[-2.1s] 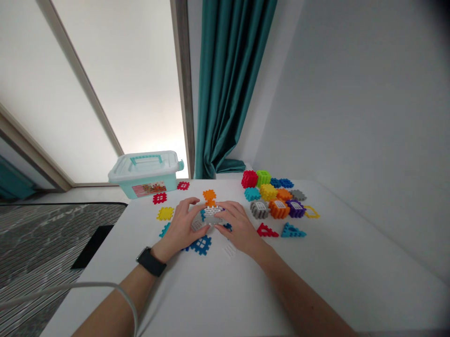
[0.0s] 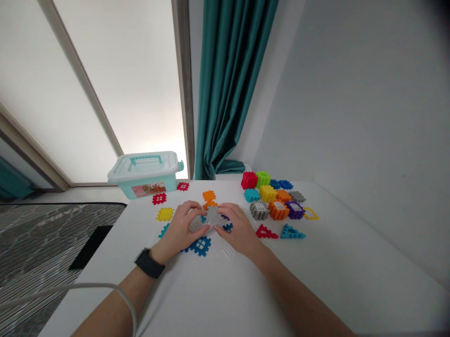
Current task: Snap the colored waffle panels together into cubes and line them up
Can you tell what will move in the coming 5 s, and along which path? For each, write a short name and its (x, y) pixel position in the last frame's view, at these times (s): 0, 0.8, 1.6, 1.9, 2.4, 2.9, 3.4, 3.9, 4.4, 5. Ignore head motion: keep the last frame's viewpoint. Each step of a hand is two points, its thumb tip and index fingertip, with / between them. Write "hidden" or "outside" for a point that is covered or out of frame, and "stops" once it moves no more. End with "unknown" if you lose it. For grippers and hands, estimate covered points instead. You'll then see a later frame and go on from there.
gray square waffle panel: (213, 216) (211, 217) (212, 219) (209, 219) (212, 229) (212, 223) (209, 221) (212, 218) (223, 217) (272, 208)
left hand: (205, 224)/(206, 217) (203, 224)/(204, 214) (205, 228)/(208, 212) (204, 230)/(206, 214) (206, 219)/(206, 228) (206, 219)/(207, 224) (205, 226)/(208, 220) (206, 227)/(206, 211) (217, 227)/(217, 209) (265, 221)/(264, 206)
right hand: (216, 226)/(215, 214) (212, 229)/(215, 221) (216, 228)/(213, 218) (216, 228)/(213, 223) (216, 218)/(221, 227) (220, 223)/(217, 225) (218, 228)/(214, 222) (214, 228)/(213, 212) (226, 226)/(224, 213) (276, 221)/(273, 212)

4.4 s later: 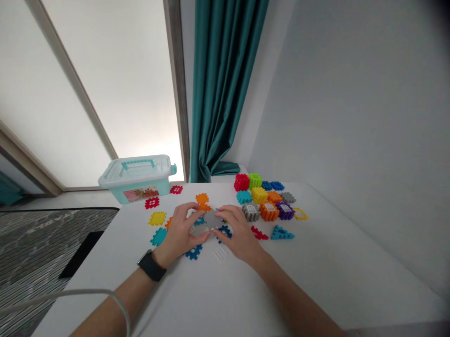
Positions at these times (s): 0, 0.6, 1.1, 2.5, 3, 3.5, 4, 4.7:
gray square waffle panel: (212, 220) (255, 212) (289, 199) (285, 197) stops
left hand: (207, 230)/(207, 213) (254, 223)/(253, 207) (271, 209)/(273, 205) (268, 207)/(272, 207) (268, 208)/(272, 207) (268, 209)/(272, 208) (264, 207)/(265, 207) (210, 214)/(211, 213)
right hand: (216, 229)/(214, 216) (265, 222)/(262, 213) (296, 208)/(295, 203) (291, 202)/(290, 197) (291, 202)/(289, 197) (294, 201)/(292, 196) (282, 202)/(278, 199) (230, 206)/(226, 204)

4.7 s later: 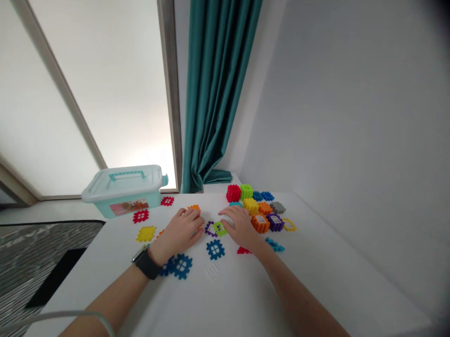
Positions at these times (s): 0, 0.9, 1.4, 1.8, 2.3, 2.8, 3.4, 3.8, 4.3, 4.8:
left hand: (202, 229)/(203, 227) (182, 246)/(189, 237) (182, 241)/(183, 240) (182, 243)/(187, 236) (184, 231)/(184, 235) (186, 234)/(188, 238) (185, 236)/(187, 235) (185, 238)/(187, 232) (184, 236)/(185, 230) (178, 233)/(180, 230)
right hand: (223, 220)/(218, 218) (195, 243)/(188, 238) (196, 242)/(192, 239) (195, 242)/(193, 241) (199, 233)/(195, 226) (195, 238)/(196, 233) (197, 238)/(195, 232) (198, 237)/(196, 233) (201, 233)/(198, 230) (202, 233)/(199, 230)

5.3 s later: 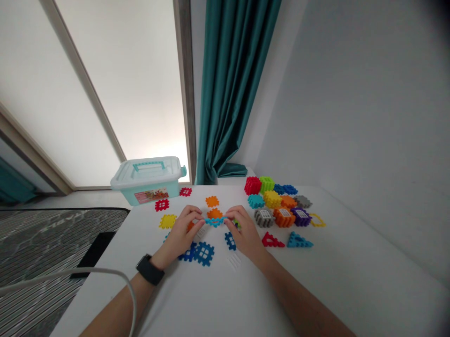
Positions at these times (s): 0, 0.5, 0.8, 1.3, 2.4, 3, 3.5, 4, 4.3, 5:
light blue triangular waffle panel: (214, 221) (214, 226) (215, 225) (215, 226) (217, 226) (218, 229) (224, 228) (250, 237) (270, 243) (301, 240)
left hand: (203, 220)/(204, 226) (203, 219)/(204, 228) (203, 219)/(204, 229) (204, 223)/(204, 228) (208, 233)/(211, 227) (210, 237)/(212, 231) (216, 237)/(218, 231) (242, 246)/(242, 239) (262, 252)/(262, 246) (290, 248)/(287, 246)
right hand: (226, 219)/(224, 222) (226, 217)/(226, 227) (227, 218)/(226, 225) (224, 223)/(221, 225) (220, 231)/(215, 221) (217, 234)/(214, 219) (225, 234)/(226, 222) (254, 245)/(253, 233) (279, 250)/(274, 239) (314, 248)/(305, 240)

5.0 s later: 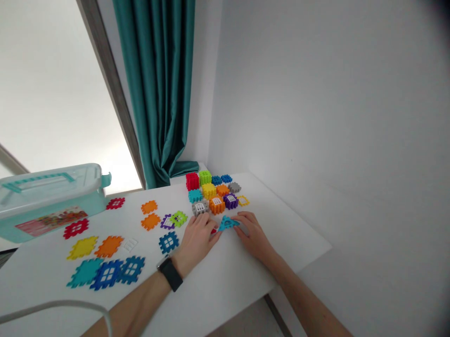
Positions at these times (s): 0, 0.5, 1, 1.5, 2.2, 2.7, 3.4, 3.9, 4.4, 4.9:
left hand: (219, 232)/(216, 231) (220, 228)/(220, 227) (219, 227)/(218, 228) (219, 228)/(220, 229) (219, 228)/(219, 230) (220, 230)/(218, 231) (218, 230)/(218, 231) (218, 229)/(217, 228) (182, 234)/(182, 233) (127, 249)/(132, 248)
right hand: (236, 226)/(230, 221) (237, 223)/(233, 218) (239, 222)/(236, 221) (240, 223)/(237, 223) (239, 224)/(237, 224) (239, 226)/(237, 225) (240, 226)/(238, 226) (240, 225)/(237, 221) (205, 230)/(201, 228) (159, 244)/(153, 242)

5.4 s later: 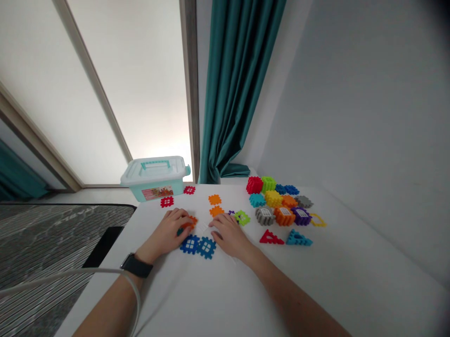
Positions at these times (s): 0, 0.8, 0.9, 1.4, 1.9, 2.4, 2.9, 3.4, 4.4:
orange square waffle panel: (192, 221) (193, 223) (192, 223) (193, 222) (198, 218) (207, 225) (211, 224) (207, 221) (209, 227)
left hand: (189, 228)/(194, 226) (188, 227)/(195, 223) (187, 227)/(195, 221) (187, 229)/(192, 222) (193, 227)/(193, 218) (201, 227)/(200, 222) (205, 234)/(206, 217) (204, 232)/(204, 216) (200, 236)/(206, 219)
right hand: (214, 233)/(209, 229) (216, 235)/(209, 229) (216, 235)/(209, 229) (216, 235)/(210, 230) (218, 229)/(210, 220) (216, 228)/(211, 228) (218, 223)/(216, 217) (216, 228)/(212, 217) (214, 238)/(210, 218)

